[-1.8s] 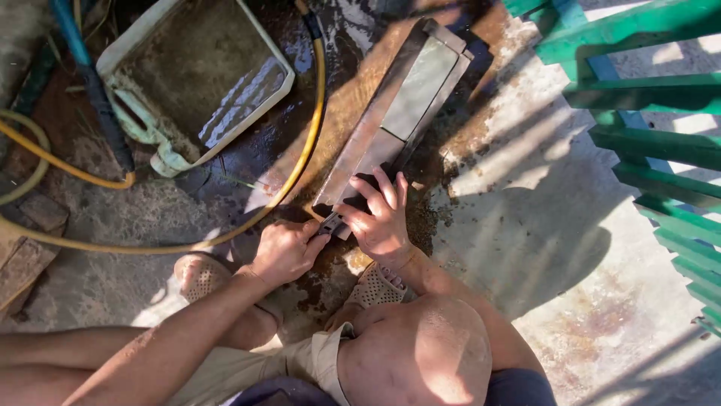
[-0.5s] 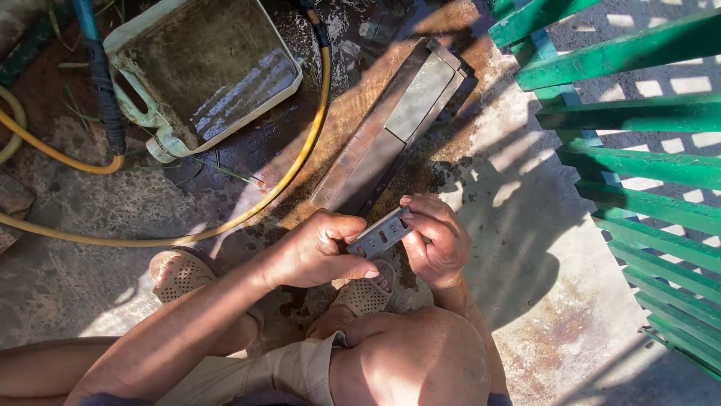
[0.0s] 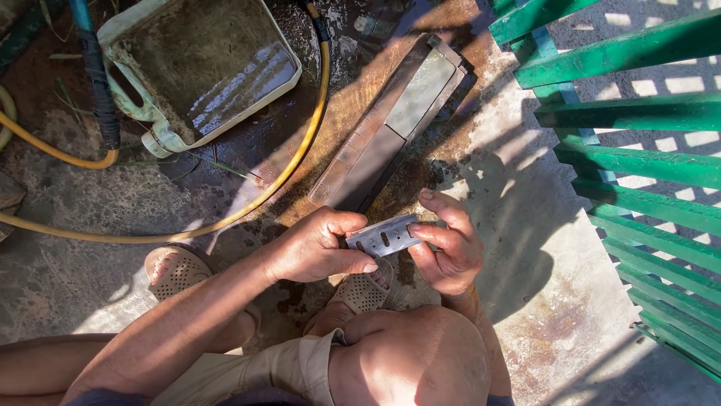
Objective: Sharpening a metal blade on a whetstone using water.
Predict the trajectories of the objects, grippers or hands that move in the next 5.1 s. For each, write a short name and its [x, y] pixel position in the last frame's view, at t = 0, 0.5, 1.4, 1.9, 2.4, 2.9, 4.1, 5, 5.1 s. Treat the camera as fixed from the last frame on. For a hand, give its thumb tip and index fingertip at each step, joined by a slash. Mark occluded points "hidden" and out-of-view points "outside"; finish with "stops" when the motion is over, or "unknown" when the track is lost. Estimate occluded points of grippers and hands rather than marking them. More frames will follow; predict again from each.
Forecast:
slotted metal planer blade: [384, 237] [389, 243] [380, 229] [369, 219] [374, 240] [348, 195] [362, 162] [284, 148] [288, 150]
whetstones in long wooden holder: [391, 127] [391, 127] [391, 127] [391, 127] [391, 127] [391, 127] [391, 127] [391, 137] [382, 142]
left hand: [373, 269]/[363, 258] [380, 260]/[382, 257] [375, 242]/[378, 235] [370, 229]/[368, 237] [370, 251]/[373, 247] [344, 191]/[332, 197] [352, 190]/[350, 186] [293, 164]/[292, 161] [297, 167]/[297, 163]
right hand: [403, 230]/[418, 225] [404, 248]/[410, 234] [401, 226]/[380, 216] [388, 217]/[372, 212] [388, 248]/[395, 233] [356, 230]/[369, 211] [349, 234]/[365, 168] [384, 213]/[422, 170] [404, 211]/[426, 180]

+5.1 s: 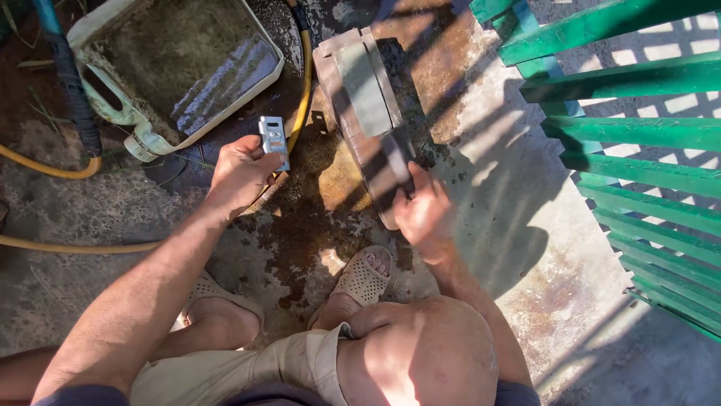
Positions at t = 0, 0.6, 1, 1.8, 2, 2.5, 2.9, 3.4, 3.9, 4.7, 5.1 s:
slotted metal planer blade: [274, 142] [304, 165] [320, 176] [343, 178] [359, 195] [362, 197] [351, 222] [358, 206] [371, 144] [373, 141] [367, 143]
whetstones in long wooden holder: [367, 127] [373, 130] [388, 130] stops
left hand: [285, 158]/[284, 154] [310, 180]/[308, 175] [325, 190]/[324, 188] [346, 198]/[341, 196] [359, 209]/[355, 211] [357, 216]/[350, 212] [347, 233]/[338, 229] [360, 197]/[349, 190] [366, 182]/[352, 177] [369, 166]/[354, 161] [358, 176]/[349, 170]
right hand: [395, 194]/[413, 162] [384, 228]/[419, 175] [351, 247]/[383, 200] [354, 240]/[379, 192] [356, 228]/[380, 197] [382, 197]/[388, 176] [366, 212]/[370, 206] [377, 172]/[379, 173] [379, 155]/[382, 154] [385, 143]/[386, 136] [380, 143]/[382, 138]

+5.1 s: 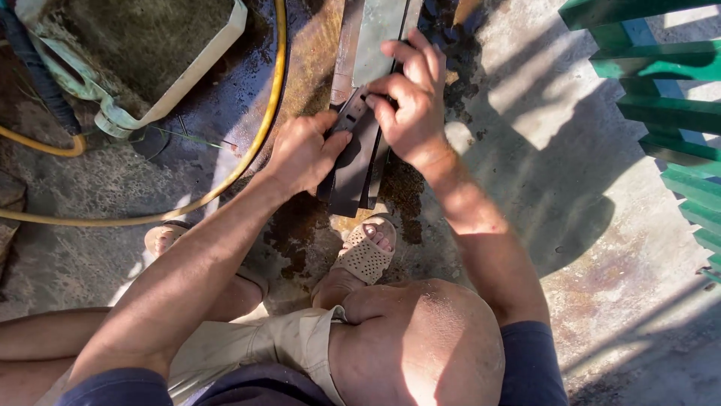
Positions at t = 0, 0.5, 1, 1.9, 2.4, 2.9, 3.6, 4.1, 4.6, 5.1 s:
slotted metal planer blade: [351, 114] [340, 177] [350, 172] [366, 114] [347, 161] [344, 197] [343, 188] [340, 185] [358, 129] [347, 134]
left hand: [343, 153]/[335, 146] [338, 183]/[329, 183] [345, 179]/[337, 177] [359, 158]/[346, 157] [347, 177]/[337, 174] [346, 190]/[341, 185] [342, 191]/[334, 190] [340, 185]/[331, 183] [352, 163]/[340, 162] [345, 172]/[333, 171]
right hand: [367, 113]/[367, 106] [362, 150]/[367, 149] [368, 137]/[371, 134] [374, 124]/[379, 118] [365, 144]/[371, 137] [367, 160]/[369, 157] [364, 160]/[360, 152] [356, 159]/[352, 150] [367, 137]/[369, 125] [363, 140]/[369, 139]

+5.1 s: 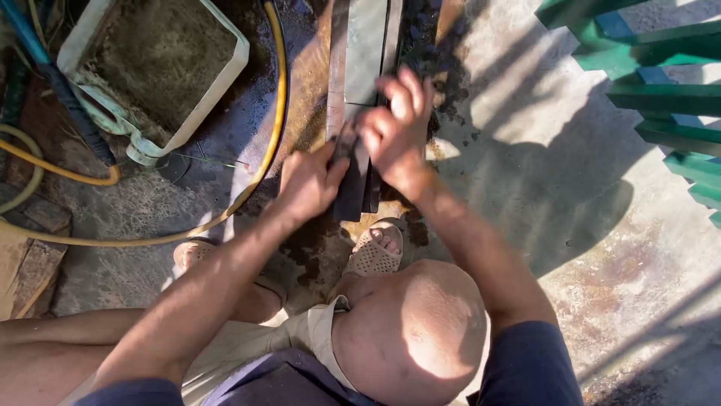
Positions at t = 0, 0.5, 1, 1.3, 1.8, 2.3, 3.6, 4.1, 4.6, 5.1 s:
slotted metal planer blade: [345, 142] [334, 209] [341, 172] [339, 206] [342, 162] [349, 130] [361, 107] [349, 172] [346, 197] [353, 141]
left hand: [346, 178]/[336, 179] [341, 195]/[331, 189] [342, 184]/[333, 182] [337, 195]/[328, 197] [343, 185]/[332, 184] [347, 157]/[348, 151] [357, 154]/[346, 152] [348, 183]/[339, 180] [349, 190]/[343, 187] [354, 175]/[345, 174]
right hand: [361, 146]/[366, 145] [352, 171]/[360, 176] [351, 158]/[360, 164] [352, 168]/[358, 171] [359, 149]/[364, 152] [367, 116]/[372, 108] [372, 112]/[376, 111] [362, 156]/[366, 153] [360, 156]/[365, 155] [365, 140]/[369, 142]

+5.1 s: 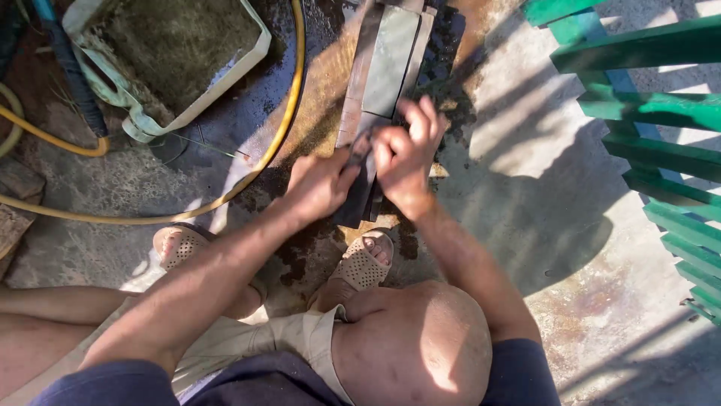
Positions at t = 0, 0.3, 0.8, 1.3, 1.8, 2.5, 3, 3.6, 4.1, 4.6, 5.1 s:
slotted metal planer blade: [359, 149] [342, 210] [359, 144] [366, 129] [343, 192] [371, 127] [348, 185] [367, 134] [364, 127] [388, 77] [352, 153]
left hand: [355, 183]/[345, 181] [343, 208]/[336, 202] [355, 182]/[345, 173] [355, 177]/[347, 172] [343, 192]/[336, 183] [358, 170]/[348, 162] [349, 193]/[340, 183] [358, 165]/[348, 158] [354, 171]/[345, 165] [353, 106]/[345, 91] [209, 26]/[220, 35]
right hand: [373, 150]/[377, 153] [364, 171]/[368, 172] [373, 149]/[376, 148] [377, 146]/[380, 143] [365, 170]/[369, 167] [381, 138]/[386, 137] [371, 163]/[376, 161] [380, 134]/[386, 133] [375, 139]/[380, 137] [392, 87]/[403, 72] [377, 144]/[375, 136]

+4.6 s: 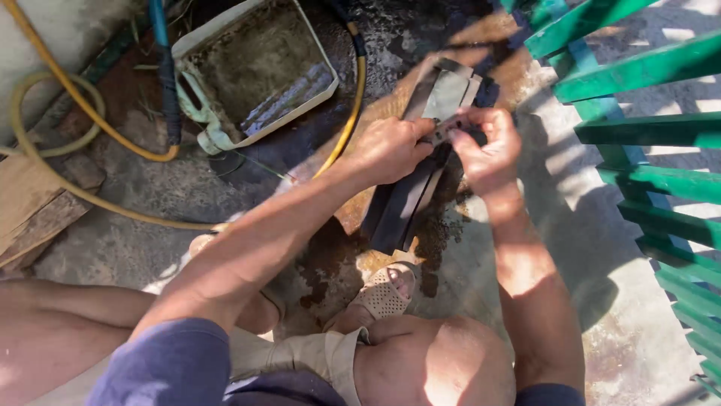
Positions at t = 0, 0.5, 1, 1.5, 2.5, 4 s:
slotted metal planer blade: [444, 129] [397, 188] [387, 202] [389, 209] [387, 205] [389, 212]
left hand: [410, 149]/[403, 136] [301, 71]/[305, 78] [402, 180]/[400, 190] [400, 210]/[391, 198] [391, 214]/[385, 209] [393, 216]/[386, 214]
right hand: [446, 137]/[457, 126] [422, 183]/[420, 175] [410, 213]/[411, 208] [405, 192]/[453, 164] [390, 193]/[460, 153] [389, 197]/[451, 155]

